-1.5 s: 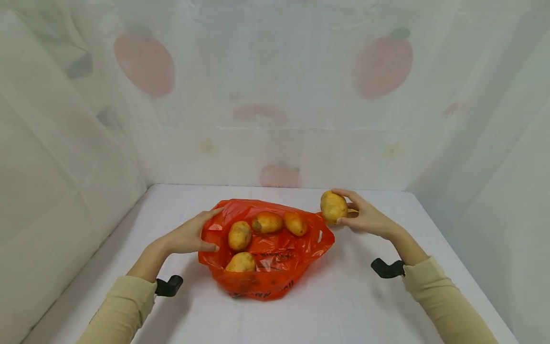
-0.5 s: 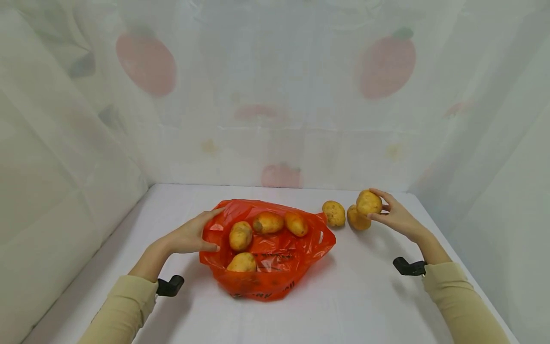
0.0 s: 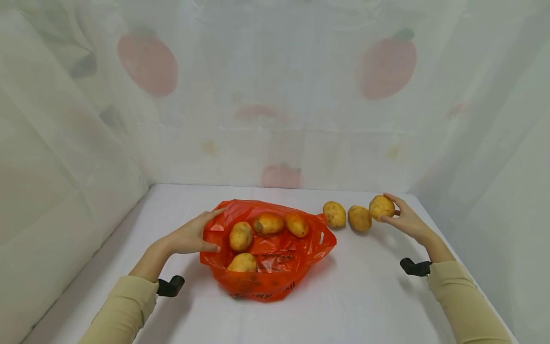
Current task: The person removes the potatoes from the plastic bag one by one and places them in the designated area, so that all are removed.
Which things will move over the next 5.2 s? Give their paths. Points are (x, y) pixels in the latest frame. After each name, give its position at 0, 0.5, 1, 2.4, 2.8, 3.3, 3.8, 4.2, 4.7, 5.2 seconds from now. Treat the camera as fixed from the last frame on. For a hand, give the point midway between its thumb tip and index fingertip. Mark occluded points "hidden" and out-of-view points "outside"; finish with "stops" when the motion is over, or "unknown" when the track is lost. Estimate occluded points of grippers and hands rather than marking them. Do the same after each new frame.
round yellow potato: (382, 208) (386, 215) (385, 220) stops
right hand: (377, 206) (380, 213) (380, 218) (376, 217) (376, 218) (378, 216) (378, 208) (368, 208) (352, 205) (333, 208)

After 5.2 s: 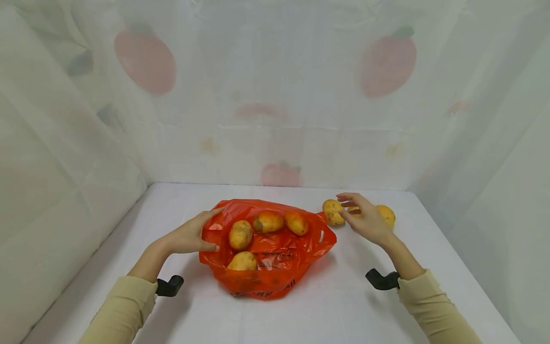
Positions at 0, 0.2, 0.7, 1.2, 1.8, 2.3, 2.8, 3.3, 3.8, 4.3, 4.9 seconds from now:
right hand: (333, 206) (326, 208) (304, 217) (284, 229) (264, 248) (251, 254) (243, 256) (238, 262) (234, 264) (233, 263) (239, 255)

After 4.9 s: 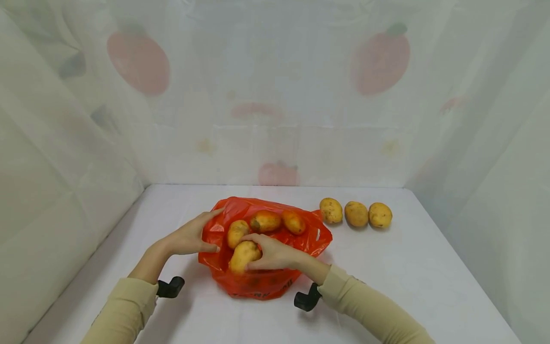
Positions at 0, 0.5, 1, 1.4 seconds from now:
large yellow potato: (245, 257) (255, 251) (266, 245) (276, 238)
right hand: (236, 255) (246, 247) (259, 237) (270, 231)

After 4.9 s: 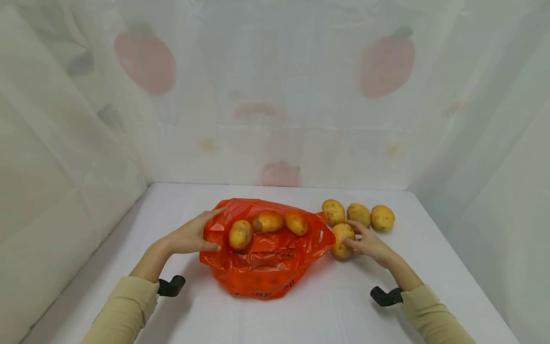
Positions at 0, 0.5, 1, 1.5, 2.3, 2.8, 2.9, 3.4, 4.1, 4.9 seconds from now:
right hand: (339, 232) (339, 231) (339, 229) (339, 227) (343, 227) (346, 225) (347, 223) (339, 214) (315, 211) (281, 210)

